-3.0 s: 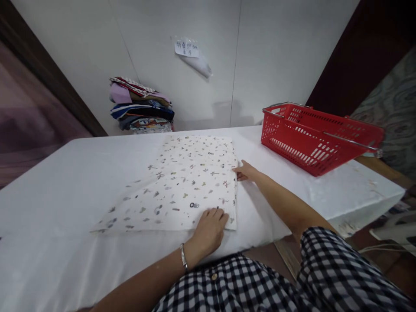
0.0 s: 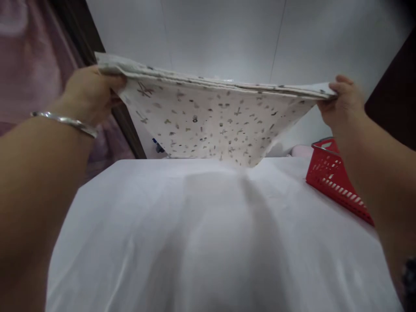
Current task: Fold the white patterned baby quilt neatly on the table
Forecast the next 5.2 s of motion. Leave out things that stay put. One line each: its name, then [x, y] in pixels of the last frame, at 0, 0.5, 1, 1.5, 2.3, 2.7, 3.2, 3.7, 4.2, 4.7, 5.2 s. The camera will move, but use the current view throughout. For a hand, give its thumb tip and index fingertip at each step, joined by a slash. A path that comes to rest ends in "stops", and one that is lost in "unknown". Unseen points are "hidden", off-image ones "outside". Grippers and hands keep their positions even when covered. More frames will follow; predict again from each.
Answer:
white patterned baby quilt: [216, 120] [233, 199] [235, 215] [234, 220] [235, 218] [234, 219] [234, 219] [234, 219] [232, 217] [232, 218] [226, 213]
left hand: [131, 82]/[128, 73] [165, 233]/[167, 228] [153, 265]/[157, 258] [195, 280]/[199, 263] [215, 266]/[215, 263] [216, 259]/[218, 266] [221, 267]/[221, 262] [223, 266]/[226, 264] [242, 264]/[242, 269] [239, 256]/[240, 259] [244, 251]/[244, 251]
right hand: [327, 86]/[335, 74] [313, 222]/[313, 216] [323, 260]/[322, 251] [271, 274]/[263, 265] [253, 256]/[250, 260] [252, 261]/[247, 262] [251, 265]/[247, 264] [250, 256]/[246, 254] [251, 256]/[246, 253] [253, 258]/[245, 250] [277, 252]/[265, 236]

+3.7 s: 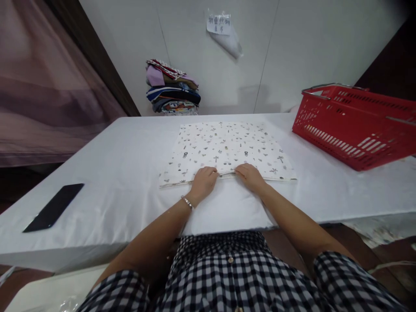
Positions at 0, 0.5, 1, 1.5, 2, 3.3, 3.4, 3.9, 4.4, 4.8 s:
left hand: [217, 177]/[219, 177] [229, 176]/[230, 180] [228, 171]/[229, 174] [232, 171]/[232, 172] [233, 172]/[233, 173] [237, 177]/[240, 172] [242, 177]/[246, 172] [252, 171]/[253, 170] [252, 173]/[255, 170] [252, 174]/[255, 173]
right hand: [236, 172]/[233, 173] [236, 172]/[233, 173] [238, 174]/[233, 171] [255, 172]/[249, 164] [269, 178]/[265, 175] [260, 176]/[256, 176] [260, 175]/[256, 175] [271, 176]/[268, 174] [293, 178]/[288, 177] [295, 180]/[290, 180]

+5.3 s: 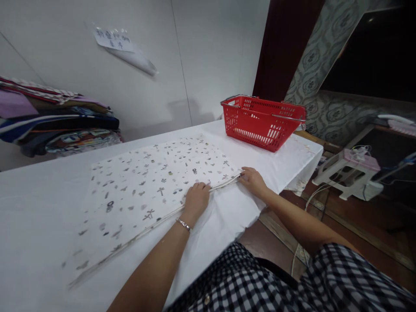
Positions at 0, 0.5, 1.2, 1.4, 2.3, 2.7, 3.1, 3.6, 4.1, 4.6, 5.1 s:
left hand: [207, 192]/[210, 189] [207, 193]/[210, 190] [207, 193]/[209, 189] [207, 193]/[209, 189] [207, 192]/[210, 189] [208, 192]/[211, 190] [208, 192]/[210, 187] [208, 190]/[210, 186] [208, 191]/[212, 187] [231, 182]/[229, 184] [236, 185]/[235, 188]
right hand: [239, 178]/[239, 176] [239, 176]/[239, 179] [239, 177]/[239, 176] [238, 176]/[237, 176] [245, 181]/[242, 172] [246, 171]/[241, 169] [246, 174]/[241, 173] [241, 184]/[235, 175] [242, 170]/[239, 170] [238, 166]/[236, 166] [241, 172]/[239, 173]

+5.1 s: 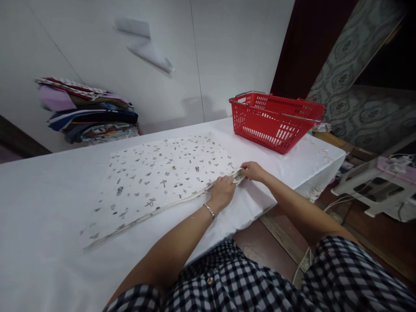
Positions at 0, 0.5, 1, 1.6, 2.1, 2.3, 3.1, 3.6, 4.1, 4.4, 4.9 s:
right hand: [241, 173]/[240, 174] [245, 179]/[246, 173] [239, 172]/[239, 176] [241, 176]/[241, 178] [250, 183]/[249, 186] [248, 185]/[248, 187] [250, 181]/[247, 181] [248, 182]/[243, 180] [248, 181]/[244, 182] [249, 182]/[243, 182] [241, 189]/[235, 186]

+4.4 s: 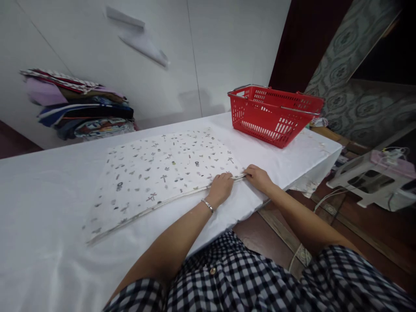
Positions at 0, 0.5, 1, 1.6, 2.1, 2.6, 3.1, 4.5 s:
left hand: [231, 182]/[233, 183] [232, 184]/[232, 184] [195, 192]/[198, 189] [189, 192]/[194, 187] [188, 190]/[193, 189] [188, 191]/[194, 190] [189, 189]/[194, 190] [184, 194]/[192, 190]
right hand: [248, 176]/[243, 176] [241, 182]/[235, 180] [238, 184]/[236, 182] [236, 179]/[232, 179] [235, 179]/[232, 179] [235, 180]/[232, 179] [235, 179]/[232, 179] [240, 177]/[232, 175]

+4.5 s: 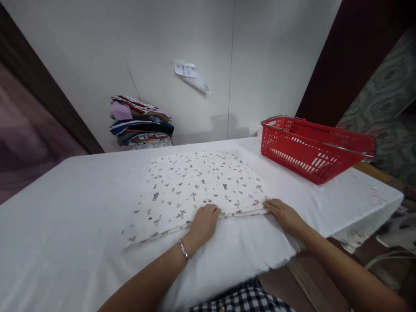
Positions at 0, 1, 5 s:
left hand: [211, 216]/[219, 213] [216, 215]/[221, 216] [224, 223]/[224, 222]
right hand: [272, 209]/[261, 204] [274, 191]/[269, 194] [233, 168]/[235, 162]

